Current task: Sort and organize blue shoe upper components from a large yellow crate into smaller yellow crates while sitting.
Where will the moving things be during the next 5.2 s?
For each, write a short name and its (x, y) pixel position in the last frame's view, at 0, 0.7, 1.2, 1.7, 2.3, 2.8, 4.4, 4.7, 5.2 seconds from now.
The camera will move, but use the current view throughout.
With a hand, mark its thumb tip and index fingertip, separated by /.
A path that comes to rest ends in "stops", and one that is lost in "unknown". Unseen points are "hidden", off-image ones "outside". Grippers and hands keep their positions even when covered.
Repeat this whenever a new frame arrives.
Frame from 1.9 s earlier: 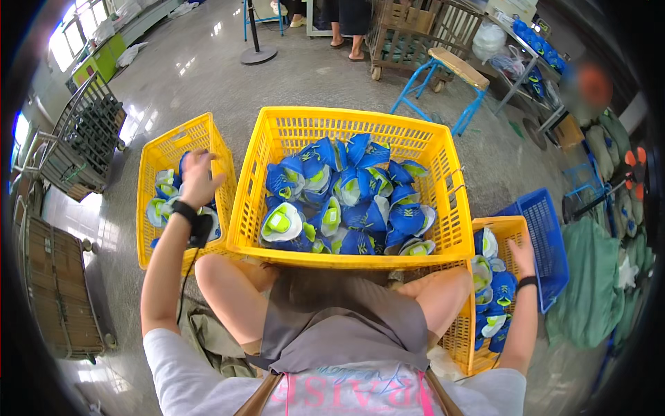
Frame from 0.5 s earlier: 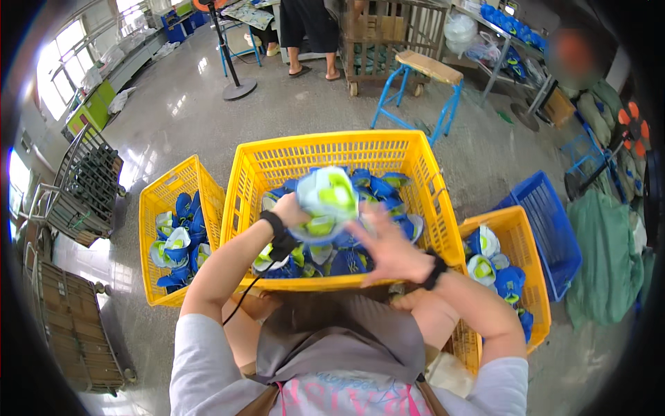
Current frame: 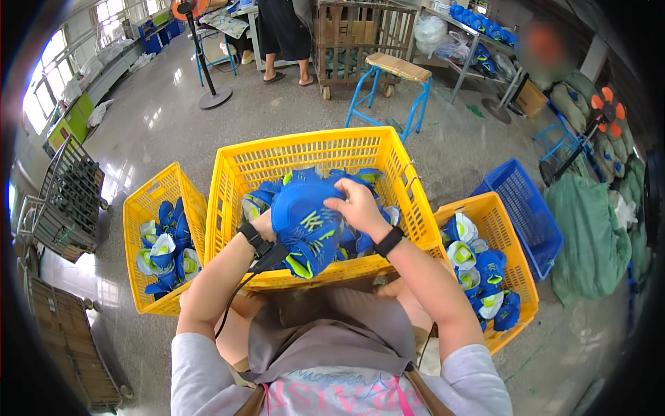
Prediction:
blue shoe upper: (310, 220) (356, 195) (465, 220) (496, 298) (402, 300) (332, 317) (166, 247) hidden hidden
blue shoe upper: (301, 260) (326, 300) (326, 293) (337, 310) (304, 271) (300, 243) (169, 254) hidden hidden
blue shoe uppers, small stack: hidden hidden hidden hidden hidden hidden (247, 248) (253, 248) (277, 220)
left hand: (301, 214)/(310, 204) (316, 252)/(316, 229) (310, 323)/(315, 318) (336, 312)/(326, 299) (279, 245)/(291, 242) (272, 240)/(281, 224) (158, 231)/(142, 214) (252, 244)/(261, 223) (280, 200)/(279, 204)
right hand: (325, 206)/(332, 195) (378, 197)/(374, 189) (474, 236)/(470, 227) (511, 300)/(508, 293) (427, 281)/(400, 257) (356, 318)/(352, 305) (383, 250)/(380, 239) (379, 245)/(377, 235) (363, 248)/(362, 226)

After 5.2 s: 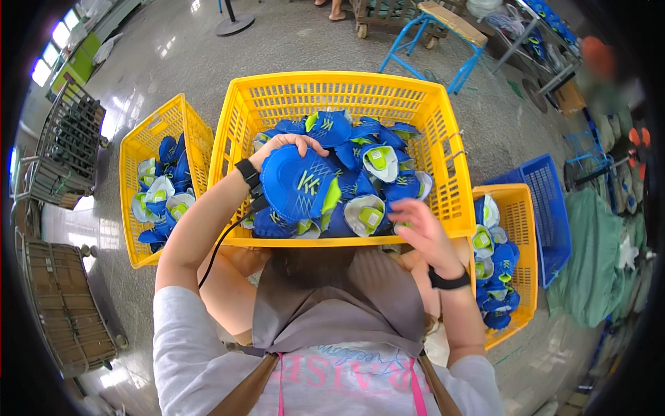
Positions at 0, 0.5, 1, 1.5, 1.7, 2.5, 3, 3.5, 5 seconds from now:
blue shoe uppers, small stack: (299, 182) (440, 190) (468, 252) (450, 226) (458, 251) (513, 267) hidden hidden hidden
blue shoe uppers, nested: (364, 215) (364, 215) (364, 215) (364, 215) (364, 215) (364, 215) (363, 186) (322, 222) (469, 219)
left hand: (304, 153)/(303, 158) (308, 187)/(311, 180) (314, 209)/(320, 186) (321, 180)/(336, 168) (319, 189)/(324, 178) (351, 212)/(362, 181) (347, 184)/(347, 179) (338, 217)/(356, 212) (382, 194)/(379, 181)
right hand: (399, 232)/(401, 203) (453, 205)/(449, 190) (489, 263)/(488, 237) (465, 236)/(471, 206) (481, 252)/(484, 224) (537, 283)/(538, 284) (484, 237)/(484, 223) (373, 222)/(368, 193) (503, 227)/(491, 214)

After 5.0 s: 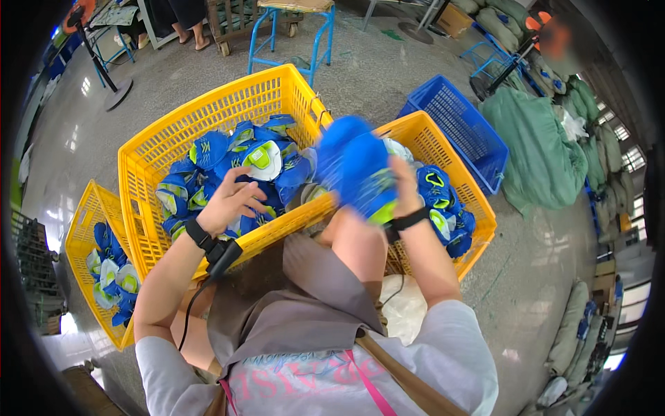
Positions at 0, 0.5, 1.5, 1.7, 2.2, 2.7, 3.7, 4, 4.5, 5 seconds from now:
blue shoe uppers, nested: (359, 170) (417, 180) hidden hidden hidden hidden hidden hidden hidden hidden
blue shoe upper with white lining: (262, 160) (270, 163) (376, 195) (359, 187) (380, 162) hidden hidden hidden hidden hidden
blue shoe upper: hidden hidden (250, 162) (277, 155) (229, 200) (200, 242) (117, 249) (117, 249) hidden hidden
blue shoe uppers, bunch: (209, 150) (209, 150) (209, 150) (209, 150) (209, 150) (209, 150) (209, 150) (216, 147) (282, 158) (309, 188)
left hand: (253, 184)/(252, 174) (258, 186)/(265, 167) (249, 178)/(239, 167) (263, 161)/(263, 154) (210, 199)/(203, 188) (186, 259)/(187, 255) (154, 190)/(150, 178) (220, 159)/(197, 135) (260, 162)/(243, 145) (246, 165)/(254, 158)
right hand: (393, 160)/(377, 155) (452, 187)/(454, 183) (386, 189)/(384, 168) (371, 180)/(372, 161) (253, 169)/(253, 155) (316, 184)/(305, 162) (390, 167)/(392, 138) (371, 185)/(365, 149) (283, 157)/(282, 145) (315, 188)/(307, 172)

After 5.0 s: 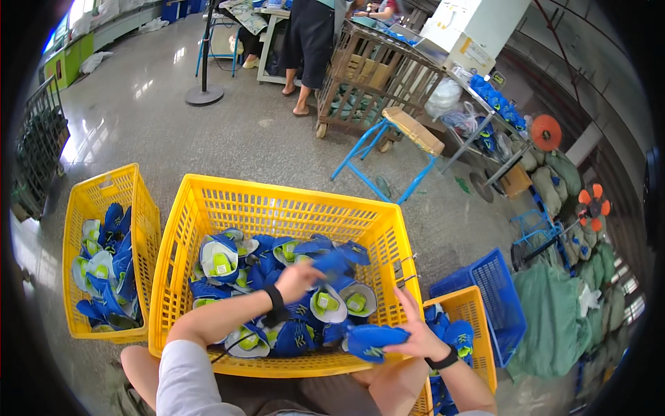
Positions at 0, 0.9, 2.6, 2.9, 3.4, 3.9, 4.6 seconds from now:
blue shoe uppers, bunch: (374, 341) (416, 363) (386, 415) (372, 409) outside outside outside
blue shoe upper: (219, 259) (235, 237) (321, 394) (314, 365) (343, 361) (315, 345) (355, 352)
blue shoe upper with white lining: hidden hidden hidden hidden hidden (463, 364) (398, 377)
left hand: (310, 281)/(322, 279) (229, 276)/(237, 245) (297, 374)/(298, 360) (298, 366)/(306, 349) (293, 361)/(307, 331) (275, 354)/(282, 323) (270, 357)/(289, 327)
right hand: (387, 349)/(385, 332) (420, 383)/(427, 368) (417, 408)/(387, 368) (405, 390)/(380, 356) (368, 384)/(388, 347) (447, 370)/(433, 362) (400, 367)/(386, 344)

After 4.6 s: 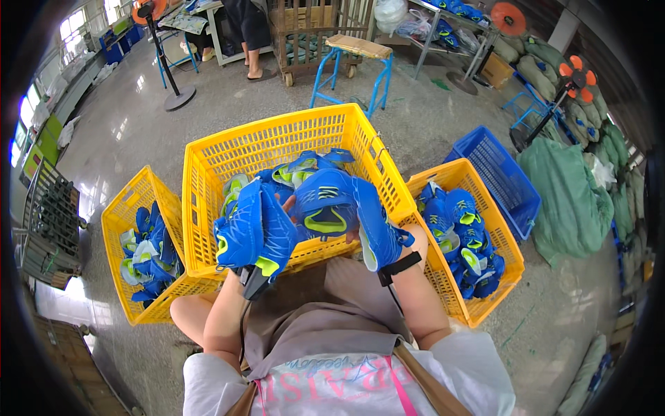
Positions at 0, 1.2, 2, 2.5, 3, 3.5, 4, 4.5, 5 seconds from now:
blue shoe uppers, bunch: (256, 229) (268, 246) (226, 218) (161, 284) (157, 316) (242, 265) hidden hidden hidden
blue shoe upper: (326, 204) (322, 197) (325, 263) (298, 278) (308, 281) hidden hidden hidden hidden
blue shoe upper with white lining: (378, 225) (387, 199) (457, 189) hidden hidden hidden hidden hidden hidden
blue shoe upper with white lining: hidden hidden hidden hidden hidden hidden hidden (234, 193) (244, 171)
left hand: (255, 211)/(267, 191) (246, 227)/(270, 210) (197, 221)/(210, 208) (149, 306)/(143, 295) (162, 348)/(158, 341) (222, 264)/(214, 249) (228, 208)/(223, 185) (241, 209)/(239, 203) (237, 176)/(234, 166)
right hand: (372, 210)/(357, 197) (392, 203)/(370, 190) (451, 208)/(452, 197) (326, 293)/(320, 286) (314, 295)/(305, 291) (310, 253)/(297, 235) (399, 227)/(392, 206) (444, 248)/(444, 233) (401, 234)/(396, 217)

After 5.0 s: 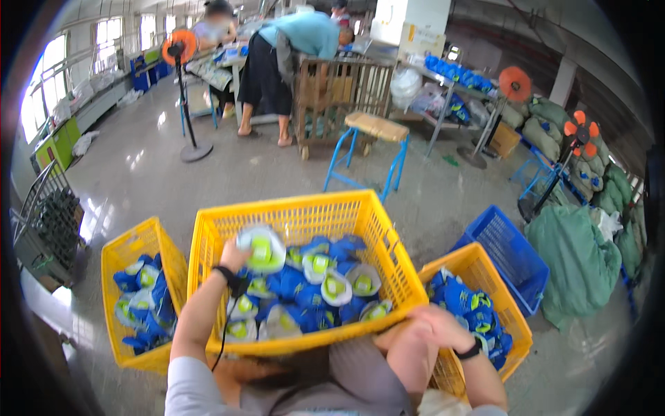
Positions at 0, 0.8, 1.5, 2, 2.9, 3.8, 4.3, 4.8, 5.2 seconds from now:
blue shoe upper with white lining: (260, 250) (407, 315) (496, 317) hidden hidden hidden hidden hidden hidden
blue shoe upper: hidden (250, 304) (241, 262) stops
stack of blue shoe uppers: hidden hidden (281, 301) (304, 290) (457, 328) (464, 327) (369, 296) (468, 316) (439, 311)
blue shoe upper: hidden hidden hidden hidden hidden hidden hidden (347, 297) (471, 279)
left hand: (252, 253)/(249, 242) (260, 309)/(289, 310) (263, 313)/(263, 291) (294, 287)/(296, 287) (334, 274)/(333, 274) (309, 304)/(300, 291) (340, 277)/(353, 270) (343, 284)/(350, 283) (419, 289)/(430, 273)
right hand: (415, 331)/(411, 316) (407, 308)/(389, 295) (527, 312)/(533, 306) (419, 294)/(421, 273) (473, 324)/(473, 309) (446, 320)/(438, 304) (391, 287)/(381, 281) (468, 314)/(461, 301) (461, 305)/(455, 292)

